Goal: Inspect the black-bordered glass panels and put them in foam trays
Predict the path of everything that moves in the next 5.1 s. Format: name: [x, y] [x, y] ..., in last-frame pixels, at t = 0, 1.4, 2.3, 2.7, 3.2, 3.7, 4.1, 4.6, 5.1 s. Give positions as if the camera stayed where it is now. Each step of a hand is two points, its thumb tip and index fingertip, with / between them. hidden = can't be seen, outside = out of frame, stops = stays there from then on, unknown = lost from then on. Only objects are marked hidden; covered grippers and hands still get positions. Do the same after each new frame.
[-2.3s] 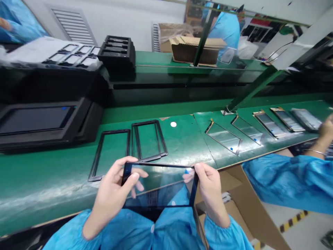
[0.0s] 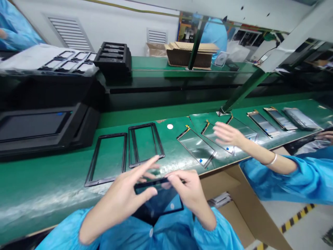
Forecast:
black-bordered glass panel: [158, 199] [162, 171] [167, 170] [167, 170] [168, 168] [164, 174] [157, 184] [167, 173] [168, 177]
left hand: [154, 187]/[159, 160] [146, 168]/[151, 160] [152, 187]/[158, 166] [153, 188]/[159, 167] [152, 199]/[157, 165] [150, 191]/[154, 162] [147, 165]/[151, 156] [134, 174]/[141, 167] [139, 172]/[144, 160]
right hand: [166, 173]/[161, 181] [172, 168]/[179, 150] [173, 169]/[185, 150] [174, 168]/[185, 149] [175, 166]/[188, 150] [171, 168]/[181, 153] [168, 175]/[178, 157] [172, 181]/[173, 171] [172, 184]/[173, 175]

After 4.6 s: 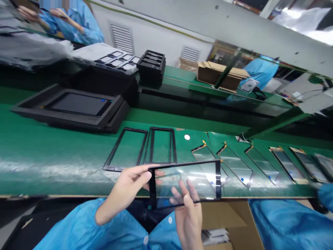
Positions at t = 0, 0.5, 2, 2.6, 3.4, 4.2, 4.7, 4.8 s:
black-bordered glass panel: [185, 183] [186, 187] [114, 123] [79, 104] stops
black-bordered glass panel: [209, 163] [209, 163] [209, 163] [209, 163] [211, 201] [174, 202] [167, 195] [167, 193]
black plastic frame: [126, 149] [126, 149] [126, 149] [125, 153] [145, 168] [164, 186] [167, 198] [168, 198]
left hand: [156, 173]/[160, 168] [160, 172]/[165, 163] [76, 112]/[75, 103] [124, 128]/[122, 123] [133, 147]/[136, 132] [152, 167]/[158, 155] [154, 167]/[157, 153] [154, 167]/[156, 153]
right hand: [185, 192]/[185, 182] [183, 195]/[183, 186] [186, 179]/[184, 168] [197, 173]/[202, 164] [215, 194]/[222, 180] [187, 188]/[193, 171] [179, 188]/[188, 172] [179, 188]/[188, 171]

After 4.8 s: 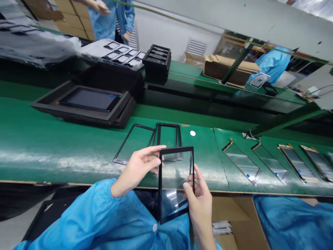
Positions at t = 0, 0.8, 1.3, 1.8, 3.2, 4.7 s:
black-bordered glass panel: [177, 184] [178, 191] [180, 192] [173, 180] [169, 186] [175, 178]
black plastic frame: [175, 189] [175, 192] [176, 193] [171, 181] [168, 188] [174, 178]
left hand: [163, 160]/[165, 147] [164, 169]/[166, 159] [163, 170]/[166, 161] [159, 162]/[158, 154] [170, 173]/[179, 171] [158, 161]/[155, 155]
right hand: [186, 180]/[194, 166] [200, 169]/[196, 161] [195, 168]/[192, 167] [204, 171]/[194, 175] [191, 177]/[188, 172] [204, 173]/[199, 166]

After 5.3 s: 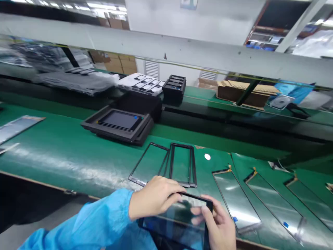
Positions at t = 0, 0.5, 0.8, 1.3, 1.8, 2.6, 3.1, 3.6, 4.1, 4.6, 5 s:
black-bordered glass panel: [176, 222] [168, 203] [155, 169] [117, 121] [121, 119] stops
black plastic frame: [176, 222] [168, 203] [155, 169] [117, 121] [121, 119] stops
black-bordered glass panel: [236, 200] [236, 200] [236, 200] [236, 200] [236, 200] [197, 219] [187, 212] [186, 210] [185, 207] [184, 209] [185, 220]
black plastic frame: [149, 165] [149, 165] [149, 165] [149, 165] [149, 166] [177, 194] [180, 207] [183, 215] [184, 212] [183, 211] [181, 222]
left hand: [181, 199]/[188, 195] [148, 188]/[158, 165] [132, 172]/[133, 158] [114, 126]/[123, 124] [153, 148]/[152, 144] [166, 176]/[168, 163] [170, 183]/[172, 166] [171, 183]/[173, 169] [171, 183]/[172, 167] [172, 185]/[174, 172] [172, 193]/[174, 180]
right hand: [202, 202]/[200, 198] [200, 189]/[197, 183] [188, 183]/[189, 171] [215, 197]/[216, 184] [210, 214]/[217, 199] [208, 210]/[216, 196] [199, 209]/[206, 192] [196, 207]/[206, 191] [195, 206]/[204, 189] [208, 203]/[217, 186] [208, 194]/[204, 189]

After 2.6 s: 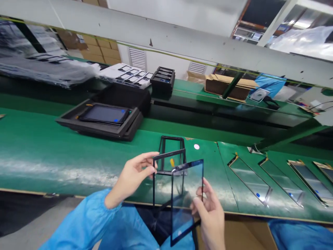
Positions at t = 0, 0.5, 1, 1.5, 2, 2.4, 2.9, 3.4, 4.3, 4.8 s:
black-bordered glass panel: [187, 201] [179, 197] [177, 195] [176, 192] [175, 194] [176, 203] [175, 190] [175, 192] [176, 194] [170, 200]
black plastic frame: [169, 182] [172, 193] [174, 199] [176, 198] [175, 196] [173, 206] [173, 192] [173, 196] [175, 197] [170, 204]
left hand: [157, 167]/[158, 155] [161, 173]/[163, 157] [162, 173]/[164, 160] [163, 173]/[163, 158] [163, 175]/[165, 164] [163, 182]/[165, 170] [171, 196]/[183, 179] [160, 176]/[156, 169] [163, 178]/[168, 167] [170, 186]/[176, 184]
right hand: [197, 193]/[204, 180] [189, 193]/[196, 178] [187, 192]/[195, 178] [186, 191]/[194, 176] [197, 187]/[205, 172] [197, 179]/[193, 175] [183, 185]/[181, 182] [207, 182]/[199, 191] [201, 188]/[199, 185] [193, 188]/[190, 185]

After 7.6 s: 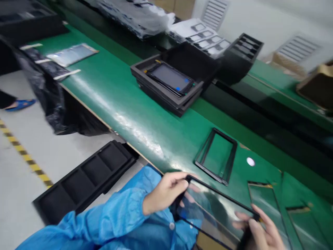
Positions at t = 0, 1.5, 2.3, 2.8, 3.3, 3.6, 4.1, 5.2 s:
black-bordered glass panel: [214, 214] [188, 204] [197, 187] [191, 48] [194, 59] stops
black plastic frame: [214, 214] [188, 204] [197, 187] [191, 48] [194, 59] stops
black-bordered glass panel: [266, 212] [266, 212] [266, 212] [266, 212] [266, 212] [266, 212] outside [242, 227]
black plastic frame: [214, 156] [214, 156] [214, 156] [214, 156] [214, 156] [216, 152] [240, 195] [233, 215]
left hand: [190, 181]/[196, 178] [209, 175]/[207, 165] [214, 180]/[209, 169] [189, 20]/[184, 22] [224, 88]/[220, 90] [224, 127]/[220, 124] [238, 166]/[237, 151] [227, 181]/[236, 166]

